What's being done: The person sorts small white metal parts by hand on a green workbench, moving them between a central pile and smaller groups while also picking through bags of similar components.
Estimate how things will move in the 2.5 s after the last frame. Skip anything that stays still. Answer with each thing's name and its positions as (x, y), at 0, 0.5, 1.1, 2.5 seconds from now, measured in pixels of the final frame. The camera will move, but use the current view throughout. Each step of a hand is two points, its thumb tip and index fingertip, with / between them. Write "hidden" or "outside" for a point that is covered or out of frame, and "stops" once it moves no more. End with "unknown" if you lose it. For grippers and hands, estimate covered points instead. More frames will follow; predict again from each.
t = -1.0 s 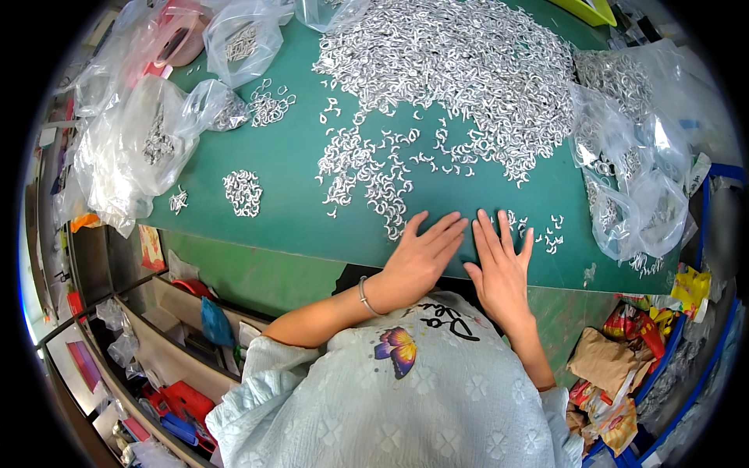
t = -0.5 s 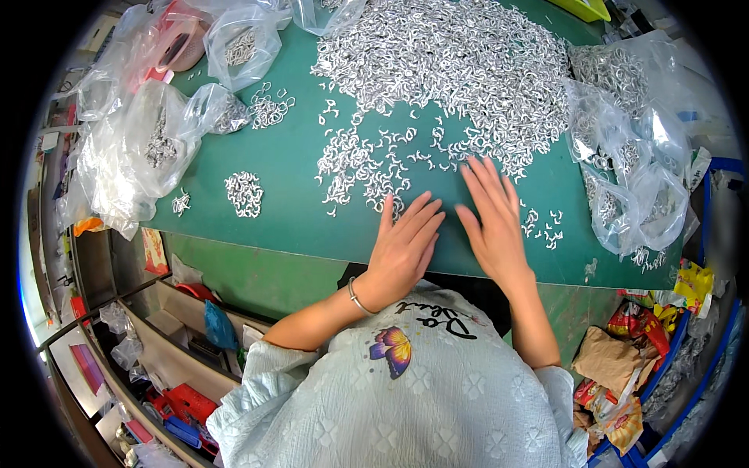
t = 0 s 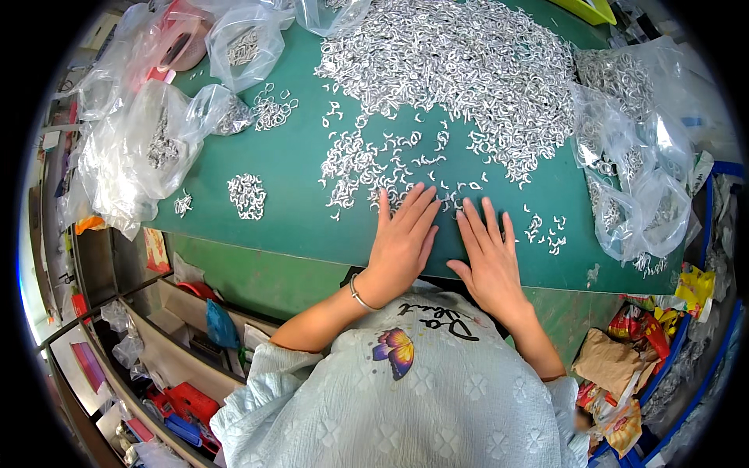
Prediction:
small white curved metal part: hidden hidden (448, 232) (371, 178)
left hand: (430, 231)/(437, 203) (429, 237)/(441, 216) (447, 245)/(451, 223) (351, 186)/(367, 180)
right hand: (447, 265)/(457, 217) (486, 215)/(483, 194) (457, 231)/(456, 229) (455, 238)/(451, 233)

